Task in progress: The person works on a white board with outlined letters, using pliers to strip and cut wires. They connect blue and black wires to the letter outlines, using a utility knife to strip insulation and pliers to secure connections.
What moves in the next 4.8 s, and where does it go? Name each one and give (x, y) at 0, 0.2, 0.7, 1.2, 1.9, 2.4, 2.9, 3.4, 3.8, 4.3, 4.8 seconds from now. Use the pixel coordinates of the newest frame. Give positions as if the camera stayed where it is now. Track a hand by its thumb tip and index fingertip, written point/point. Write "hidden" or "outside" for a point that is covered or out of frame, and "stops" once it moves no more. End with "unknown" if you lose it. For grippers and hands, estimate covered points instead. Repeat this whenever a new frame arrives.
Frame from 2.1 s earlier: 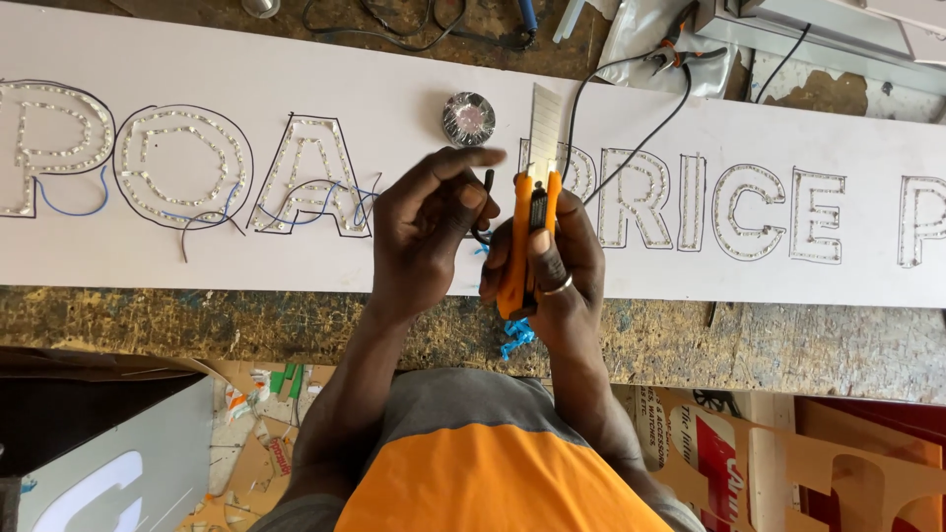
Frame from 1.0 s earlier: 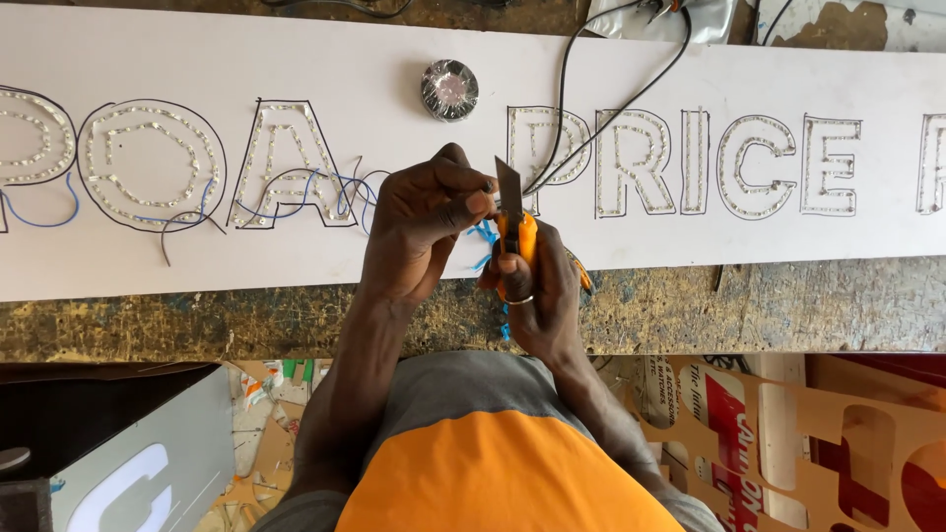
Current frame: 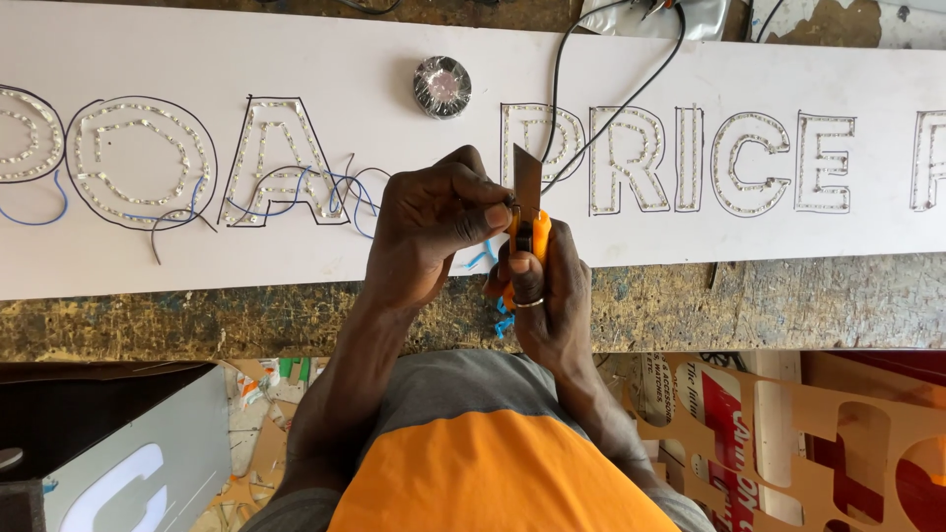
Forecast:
black cable: (606, 126) (606, 127) (604, 129) (619, 130) (615, 127) (618, 129) (614, 124) (614, 128) (611, 126) (614, 133) (629, 128)
left hand: (505, 215)/(505, 195) (507, 208)/(507, 191) (494, 199)/(491, 184) (507, 202)/(503, 166) (502, 194)/(500, 168) (505, 204)/(507, 187) (505, 209)/(511, 198) (493, 199)/(495, 177) (503, 209)/(509, 195) (498, 198)/(501, 180) (508, 181)/(512, 157)
right hand: (523, 261)/(507, 241) (516, 261)/(508, 249) (501, 269)/(491, 249) (512, 248)/(503, 230) (506, 248)/(523, 202) (510, 256)/(518, 213) (516, 256)/(516, 222) (502, 261)/(510, 220) (511, 258)/(516, 224) (499, 263)/(505, 226) (536, 234)/(510, 201)

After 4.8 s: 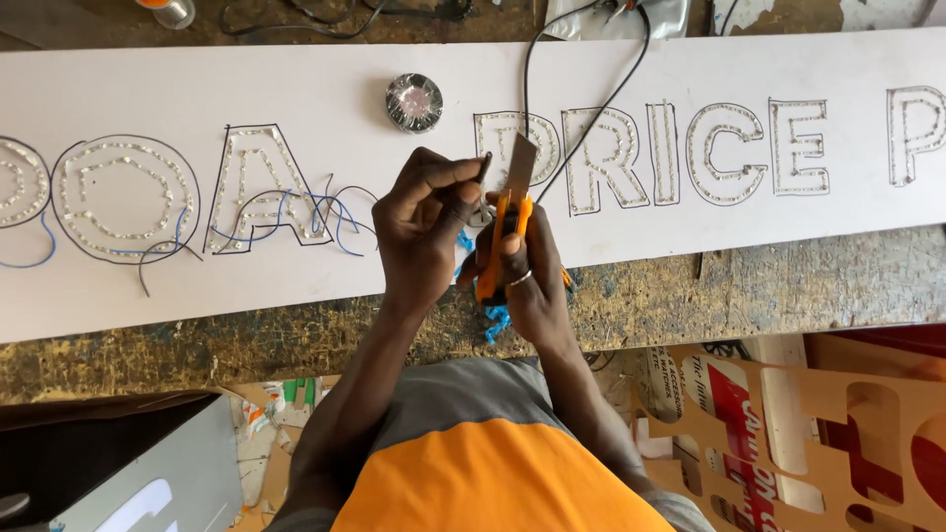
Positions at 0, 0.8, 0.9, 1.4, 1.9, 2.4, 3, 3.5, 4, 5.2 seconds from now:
orange utility knife: (506, 236) (657, 231) (660, 240) stops
orange and black pliers: (550, 268) (550, 268) (550, 268) (550, 268) (550, 268) (550, 268) (550, 268) (550, 268) (550, 268) (573, 250)
black cable: (591, 124) (639, 143) (647, 148) (642, 177) (615, 166) (607, 160) (631, 160) (630, 157) (600, 157) (619, 167)
left hand: (479, 185)/(481, 161) (574, 210)/(574, 195) (587, 224)/(586, 214) (580, 255)/(594, 255) (528, 245)/(547, 240) (505, 252)/(514, 252) (562, 246)/(575, 263) (567, 238)/(564, 265) (510, 215)/(509, 227) (516, 225)/(514, 232)
right hand: (511, 235)/(486, 205) (637, 220)/(650, 192) (636, 220)/(617, 207) (591, 258)/(580, 256) (533, 244)/(535, 246) (506, 243)/(509, 245) (580, 250)/(568, 249) (597, 237)/(583, 243) (530, 228)/(518, 213) (583, 278)/(561, 256)

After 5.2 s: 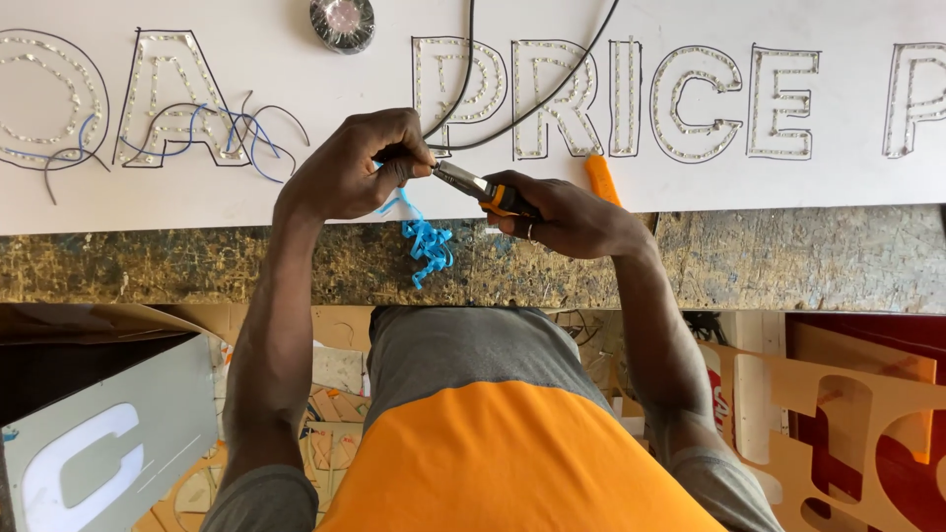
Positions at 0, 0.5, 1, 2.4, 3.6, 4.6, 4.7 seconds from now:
orange and black pliers: (494, 194) (493, 209) (469, 196) (410, 141) (433, 126) (498, 240) (513, 245)
black cable: (542, 102) (544, 100) (548, 97) (557, 90) (561, 81) (322, 76) (334, 101)
left hand: (429, 160)/(425, 167) (431, 186)/(422, 194) (427, 147)/(409, 137) (376, 64)/(365, 47) (396, 51)/(410, 42) outside outside
right hand: (502, 225)/(485, 201) (505, 236)/(491, 231) (470, 232)/(457, 195) (415, 168)/(409, 139) (442, 170)/(432, 123) (521, 269)/(498, 238) (532, 276)/(519, 233)

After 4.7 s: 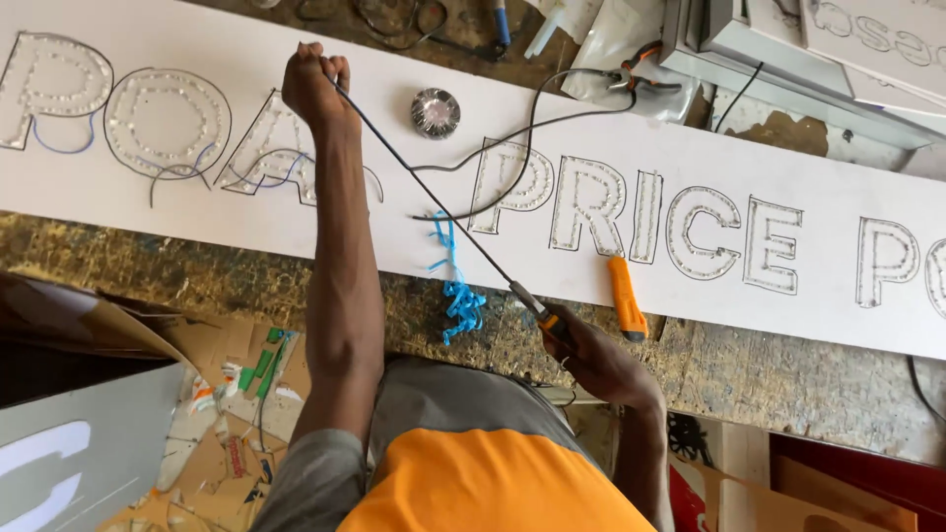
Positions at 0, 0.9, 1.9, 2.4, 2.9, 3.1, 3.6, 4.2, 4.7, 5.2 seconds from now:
orange and black pliers: (544, 316) (557, 253) (583, 282) stops
black cable: (414, 170) (502, 151) (547, 173) (538, 164) (539, 157) (532, 142) (399, 185) (465, 134) (461, 137) (462, 71)
left hand: (306, 50)/(318, 49) (478, 222)/(498, 204) (486, 208)/(474, 205) (500, 217)/(493, 206) (473, 162)/(488, 170) (447, 124)/(467, 136) (109, 58)/(101, 89) (354, 88)/(369, 88) (449, 122)/(453, 94) (508, 127)/(509, 133)
right hand: (552, 350)/(545, 308) (536, 271)/(538, 230) (514, 223)/(502, 212) (511, 205)/(503, 208) (532, 199)/(520, 197) (532, 179)/(515, 180) (701, 279)/(692, 282) (591, 220)/(598, 188) (486, 183)/(485, 194) (492, 180)/(488, 200)

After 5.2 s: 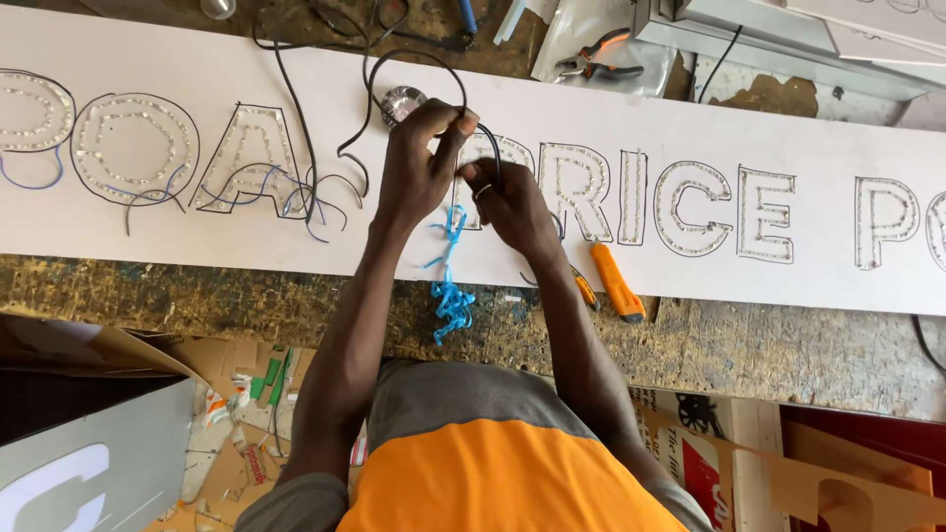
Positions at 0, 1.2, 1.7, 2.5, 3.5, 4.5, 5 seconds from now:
black cable: (421, 66) (387, 188) (394, 185) (391, 174) (542, 153) (479, 166) (484, 169)
thin blue and black inner wires: hidden (579, 236) (627, 234) (619, 263) (619, 263) (619, 263) (629, 308)
left hand: (474, 120)/(477, 126) (238, 49)/(255, 66) (455, 228)/(454, 210) (472, 183)/(469, 198) outside (554, 160)/(546, 176) (543, 89)/(516, 95)
right hand: (465, 175)/(463, 196) (600, 240)/(631, 222) (534, 195)/(539, 181) (470, 139)/(459, 139) (704, 295)/(690, 324) (574, 181)/(553, 197) (595, 162)/(562, 200)

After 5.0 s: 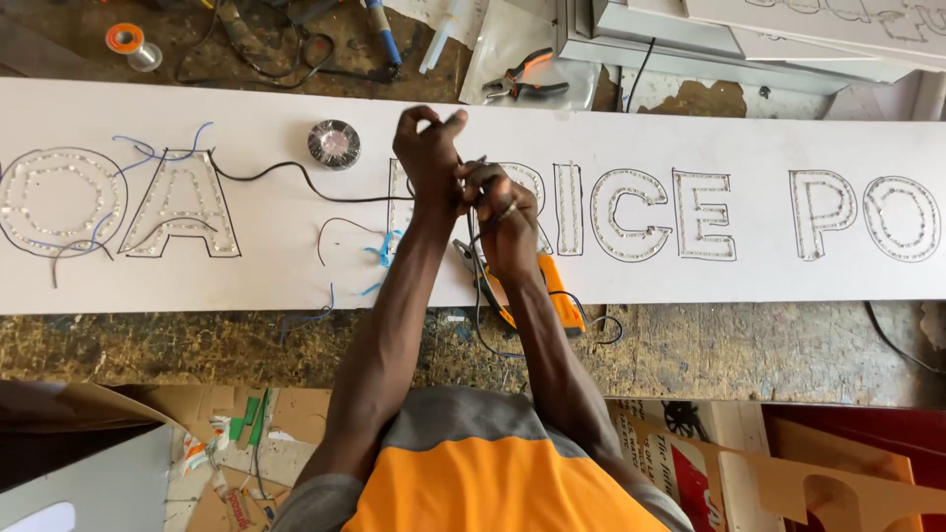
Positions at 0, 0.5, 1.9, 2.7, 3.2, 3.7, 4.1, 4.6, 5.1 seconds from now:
black cable: (406, 197) (377, 155) (259, 114) (344, 151) (294, 165) (291, 182) (386, 182) (419, 181) (434, 169)
thin blue and black inner wires: (554, 322) (571, 336) (575, 324) (548, 319) (510, 282) (480, 290) (480, 290) (512, 318) (537, 305)
left hand: (463, 115)/(437, 122) (254, 62)/(245, 56) (239, 117)/(228, 107) (426, 163)/(442, 166) (392, 239)/(394, 229) (202, 203)/(213, 206) (227, 199)/(237, 202) (512, 259)/(533, 239) (490, 205)/(508, 208)
right hand: (503, 182)/(479, 221) (720, 300)/(684, 342) (785, 313)/(770, 338) (448, 206)/(450, 193) (405, 242)/(402, 245) (431, 233)/(419, 236) (576, 238)/(568, 230) (571, 253)/(562, 259) (530, 226)/(542, 169)

